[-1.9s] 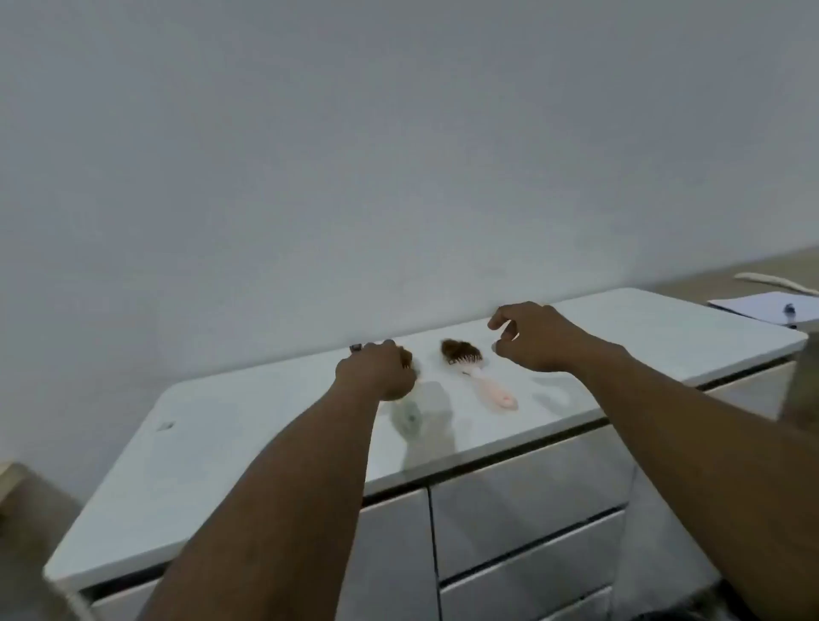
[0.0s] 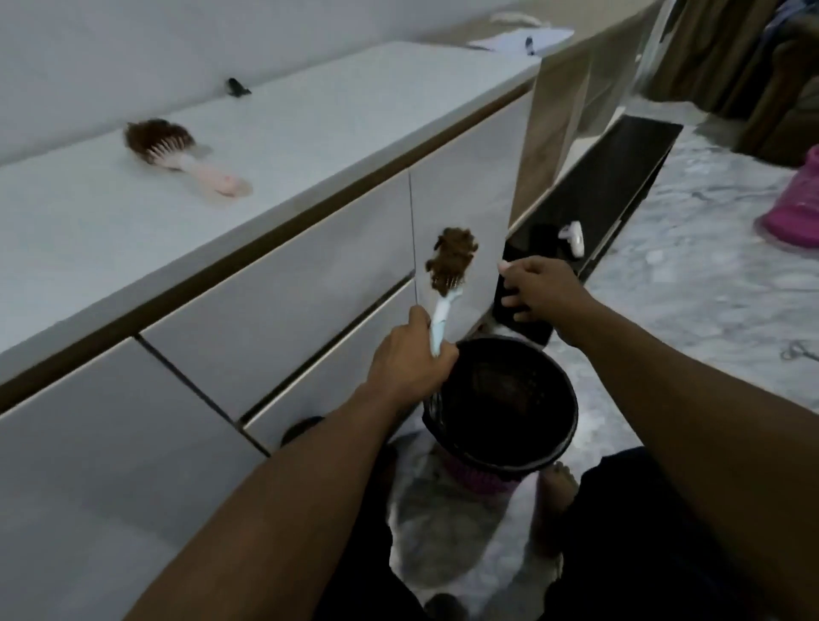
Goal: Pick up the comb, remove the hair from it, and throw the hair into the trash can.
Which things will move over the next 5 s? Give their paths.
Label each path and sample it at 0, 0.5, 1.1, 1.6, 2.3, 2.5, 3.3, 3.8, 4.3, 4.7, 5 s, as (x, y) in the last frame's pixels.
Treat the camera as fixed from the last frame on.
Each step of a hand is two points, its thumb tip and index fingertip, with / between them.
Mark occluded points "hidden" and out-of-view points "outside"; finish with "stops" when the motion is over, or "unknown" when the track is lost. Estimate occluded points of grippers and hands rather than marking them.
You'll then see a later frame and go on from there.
light blue hairbrush: (443, 307) (473, 398) (477, 392) (479, 382) (480, 376) (479, 373) (479, 371) (475, 370) (472, 366) (478, 371) (479, 370)
brown hair clump: (452, 257) (494, 364) (490, 365) (501, 361) (509, 353) (509, 354) (505, 363) (502, 361) (496, 366) (507, 360) (510, 360)
left hand: (449, 340)/(428, 334) (470, 428)/(459, 413) (476, 392)/(475, 413) (482, 388)/(476, 399) (480, 385)/(472, 388) (482, 380)/(472, 387) (481, 380)/(473, 391) (478, 380)/(469, 388) (476, 376)/(467, 384) (481, 379)/(472, 388) (482, 377)/(473, 389)
right hand: (497, 262)/(501, 277) (501, 366)/(502, 375) (504, 369)/(501, 375) (490, 353)/(503, 361) (489, 344)/(504, 354) (498, 351)/(503, 361) (512, 349)/(512, 351) (482, 362)/(493, 354) (491, 349)/(496, 353) (483, 360)/(493, 356) (494, 356)/(497, 359)

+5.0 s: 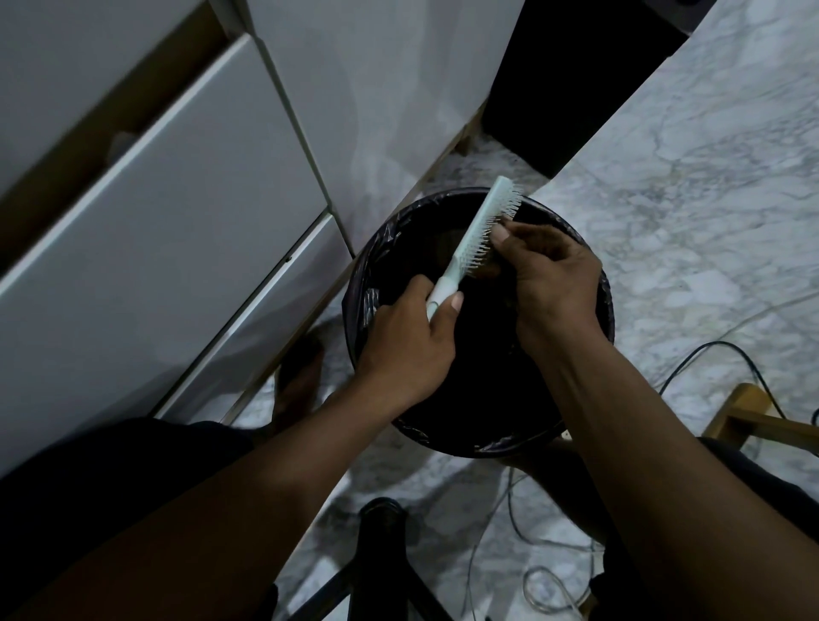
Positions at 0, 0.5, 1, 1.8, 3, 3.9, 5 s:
light blue hairbrush: (452, 274) (420, 263) (435, 272) (461, 279) (456, 288) (454, 286) (454, 176)
left hand: (457, 290)/(435, 315) (428, 276)/(415, 301) (441, 285)/(427, 308) (456, 284)/(455, 324) (455, 291)/(453, 328) (453, 288)/(449, 325) (434, 219)/(393, 324)
right hand: (489, 236)/(494, 238) (508, 246)/(516, 231) (472, 267)/(483, 266) (490, 233)/(490, 254) (475, 231)/(489, 291) (499, 236)/(493, 267) (602, 173)/(622, 129)

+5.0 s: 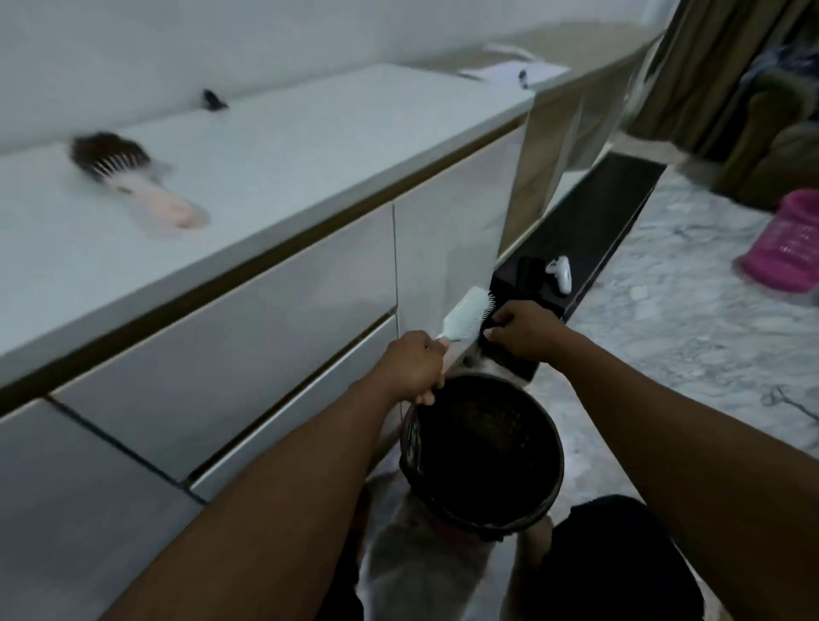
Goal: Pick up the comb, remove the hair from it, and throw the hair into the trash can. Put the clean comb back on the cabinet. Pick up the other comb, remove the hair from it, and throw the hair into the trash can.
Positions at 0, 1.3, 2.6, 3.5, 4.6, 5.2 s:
light blue hairbrush: (449, 333) outside outside outside outside hidden
pink hairbrush: (136, 186) (136, 186) (136, 186) (129, 183) (380, 190) (445, 384)
brown hair clump: (108, 152) (108, 152) (108, 152) (108, 152) (411, 115) (466, 343)
left hand: (445, 337)/(437, 362) outside outside (147, 165)/(119, 169) (411, 215)/(381, 207) (456, 409)/(439, 396)
right hand: (483, 334)/(494, 327) outside outside (222, 129)/(230, 133) (472, 114)/(481, 152) (468, 347)/(473, 355)

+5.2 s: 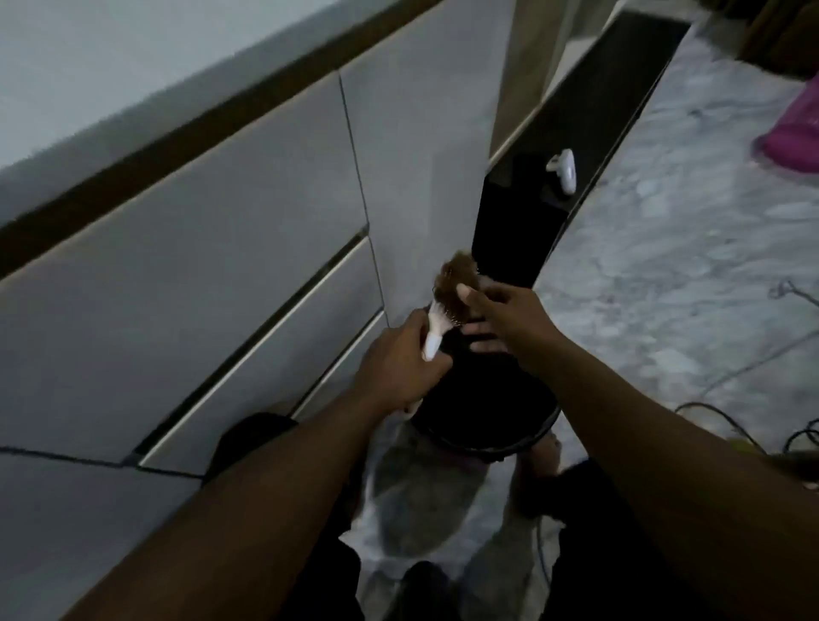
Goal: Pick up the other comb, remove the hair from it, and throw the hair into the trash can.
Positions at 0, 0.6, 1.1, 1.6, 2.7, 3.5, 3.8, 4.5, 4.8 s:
pink hairbrush: (435, 330) (449, 376) (446, 358) (449, 349) (456, 356) (447, 348) (452, 350) (434, 341) (439, 342)
brown hair clump: (457, 282) (462, 334) (460, 320) (468, 315) (477, 315) (470, 324) (481, 321) (469, 325) hidden
left hand: (449, 357)/(429, 344) (461, 380)/(452, 383) (455, 348)/(453, 361) (456, 343)/(451, 351) (455, 356)/(446, 352) (455, 344)/(445, 353) (460, 346)/(450, 354) (439, 331)/(434, 346) (447, 337)/(438, 352)
right hand: (458, 287)/(465, 295) (471, 340)/(475, 349) (473, 316)/(471, 324) (479, 321)/(473, 325) (450, 321)/(471, 310) (469, 318)/(476, 314) (464, 321)/(469, 324) (474, 316)/(484, 317) (466, 328)/(483, 319)

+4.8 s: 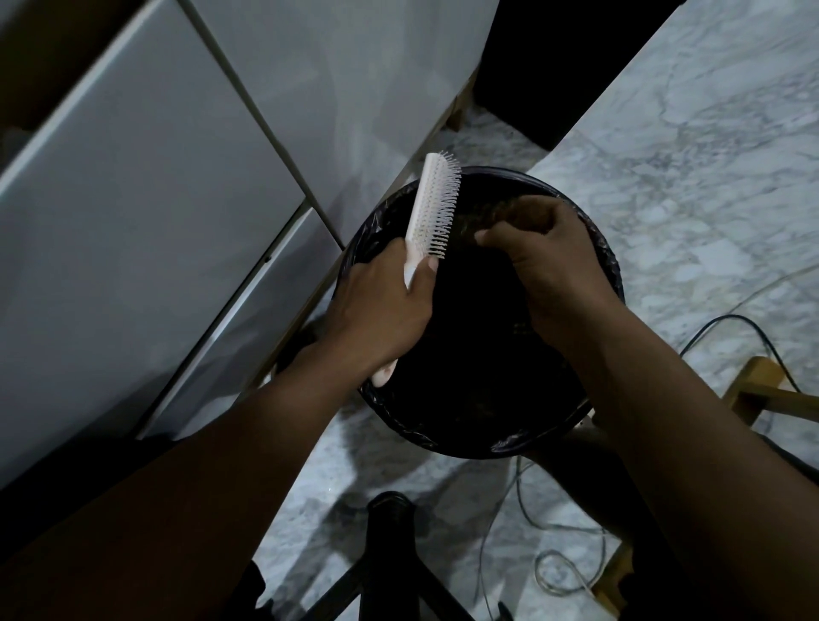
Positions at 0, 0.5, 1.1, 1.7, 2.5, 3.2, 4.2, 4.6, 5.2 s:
pink hairbrush: (417, 259) (427, 257) (432, 251) (437, 275) (435, 279) (436, 277) (423, 280) (434, 294) (406, 306)
left hand: (433, 253)/(415, 279) (445, 258)/(419, 270) (449, 251)/(422, 273) (459, 282)/(445, 291) (453, 286)/(455, 294) (453, 290)/(452, 292) (440, 292)/(432, 303) (452, 307)/(446, 310) (420, 320)/(391, 314)
right hand: (474, 236)/(506, 210) (476, 256)/(477, 238) (486, 211)/(493, 249) (467, 224)/(473, 246) (486, 224)/(484, 256) (519, 187)/(497, 242) (438, 245)/(455, 214) (474, 229)/(474, 252) (503, 299)/(491, 288)

